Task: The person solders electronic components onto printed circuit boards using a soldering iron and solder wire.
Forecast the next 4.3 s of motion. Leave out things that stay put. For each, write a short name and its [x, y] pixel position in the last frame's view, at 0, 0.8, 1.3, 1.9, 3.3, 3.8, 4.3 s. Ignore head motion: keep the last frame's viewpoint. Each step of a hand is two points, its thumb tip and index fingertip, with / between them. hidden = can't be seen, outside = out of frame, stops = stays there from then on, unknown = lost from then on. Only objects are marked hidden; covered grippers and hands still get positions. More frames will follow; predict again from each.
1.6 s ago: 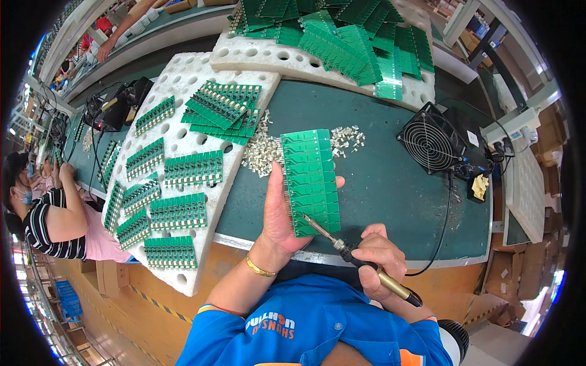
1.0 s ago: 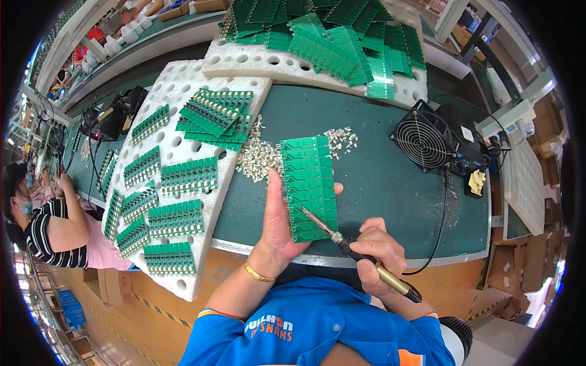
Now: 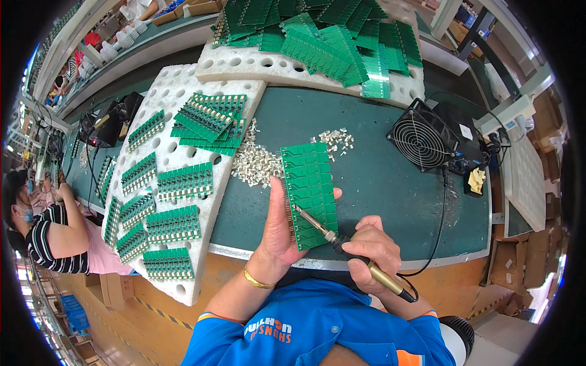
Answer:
soldering iron with gold and black handle: [353, 252] [383, 253] [397, 249] [492, 184] [357, 252] stops
left hand: [265, 177]/[320, 171] [260, 176]/[318, 171] [273, 172]/[324, 168] [265, 175]/[307, 166] [274, 175]/[327, 171] stops
right hand: [344, 262]/[347, 247] [384, 268]/[387, 249] [400, 259]/[403, 243] [488, 171]/[497, 166] [351, 264]/[352, 245] [341, 264]/[346, 249] [344, 264]/[350, 247]

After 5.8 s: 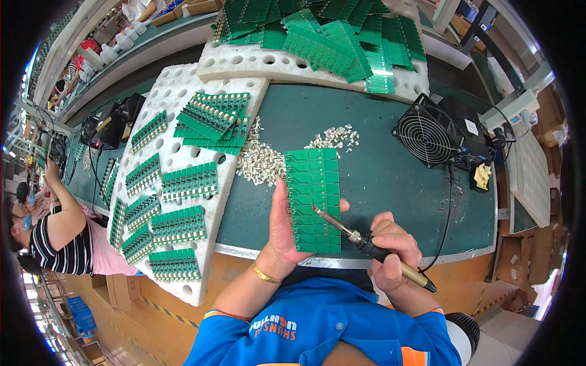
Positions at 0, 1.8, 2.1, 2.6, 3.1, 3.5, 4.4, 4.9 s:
green circuit board panel: [314, 200] [314, 201] [319, 205] stops
soldering iron with gold and black handle: [373, 248] [368, 246] [364, 240] [364, 237] [370, 233] [380, 229] [385, 208] [382, 206]
left hand: [273, 177]/[327, 173] [272, 178]/[324, 172] [276, 182]/[330, 177] [281, 182]/[334, 180] [283, 184]/[338, 185] [279, 183]/[332, 183] stops
right hand: [386, 260]/[378, 239] [383, 251]/[371, 236] [366, 245]/[364, 230] [357, 242]/[359, 228] [359, 241]/[360, 230] [375, 236]/[378, 223] [387, 224]/[385, 198] [377, 223]/[380, 197]

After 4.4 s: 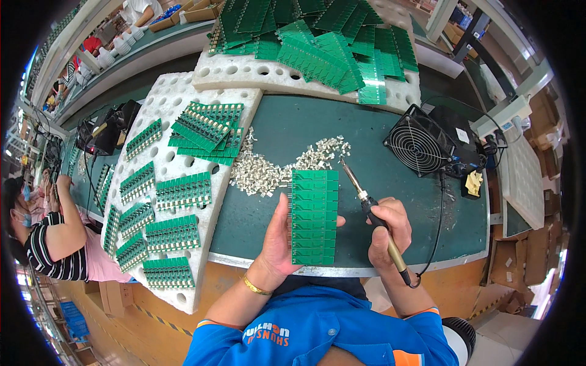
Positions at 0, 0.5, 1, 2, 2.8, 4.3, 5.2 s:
green circuit board panel: [314, 217] [312, 217] [312, 220] [305, 207] stops
soldering iron with gold and black handle: [375, 217] [372, 215] [370, 221] [366, 217] hidden [367, 218] [347, 212]
left hand: [277, 192]/[326, 192] [275, 192]/[322, 192] [276, 195]/[324, 194] [267, 186]/[311, 179] [268, 186]/[310, 178] [267, 184]/[309, 177] [263, 189]/[315, 181]
right hand: [377, 232]/[375, 207] [367, 231]/[370, 206] stops

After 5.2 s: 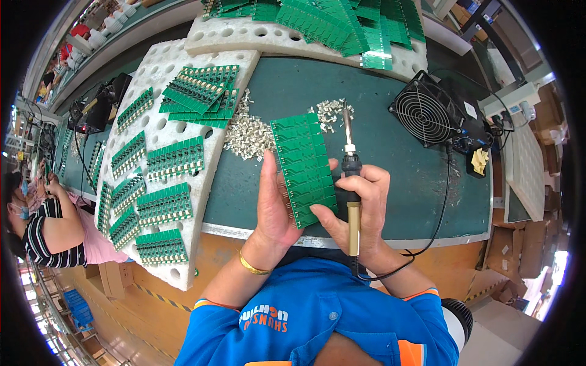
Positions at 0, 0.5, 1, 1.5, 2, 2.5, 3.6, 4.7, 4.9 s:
soldering iron with gold and black handle: [352, 178] [342, 181] [340, 180] [339, 180] [338, 179] [337, 180] [329, 179] [364, 186] [359, 187]

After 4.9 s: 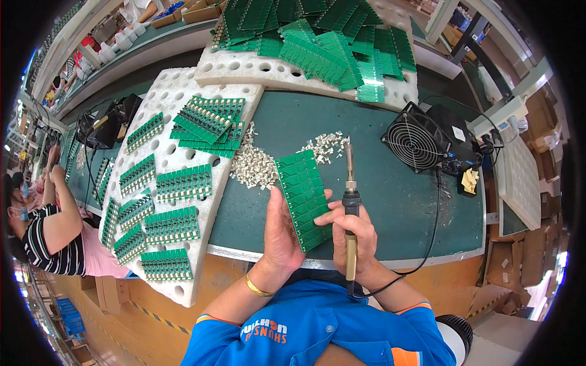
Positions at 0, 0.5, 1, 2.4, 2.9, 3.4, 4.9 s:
green circuit board panel: [304, 200] [305, 202] [308, 210] [321, 240] [321, 239] [326, 232] [337, 191]
soldering iron with gold and black handle: [352, 212] [359, 220] [353, 231] [343, 187] [344, 187] [380, 189] [389, 189]
right hand: [328, 220]/[339, 216] [340, 231]/[347, 227] [334, 235]/[344, 233] [320, 197]/[326, 182] [322, 196]/[329, 182] [361, 189]/[361, 182] [369, 188]/[381, 185]

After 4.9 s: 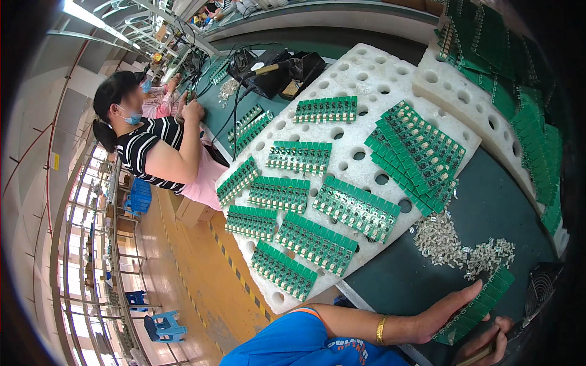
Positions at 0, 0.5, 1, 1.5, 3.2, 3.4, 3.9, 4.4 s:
green circuit board panel: [476, 307] [476, 307] [477, 312] [475, 311] [464, 271] [463, 269] [464, 269] [467, 272]
soldering iron with gold and black handle: [502, 340] [504, 337] [504, 338] [504, 338] [473, 314] [468, 311] [473, 308] [482, 313]
left hand: [477, 280]/[484, 310] [475, 281]/[483, 313] [477, 285]/[485, 313] [476, 286]/[484, 312] [447, 238]/[480, 246] [444, 236]/[478, 243] [445, 238]/[479, 242] [451, 241]/[479, 248]
right hand: [494, 325]/[501, 334] [491, 324]/[501, 333] [489, 331]/[500, 334] [487, 330]/[498, 333] [452, 317]/[465, 317] [444, 318]/[458, 318] [449, 313]/[464, 315] [461, 311]/[475, 317]

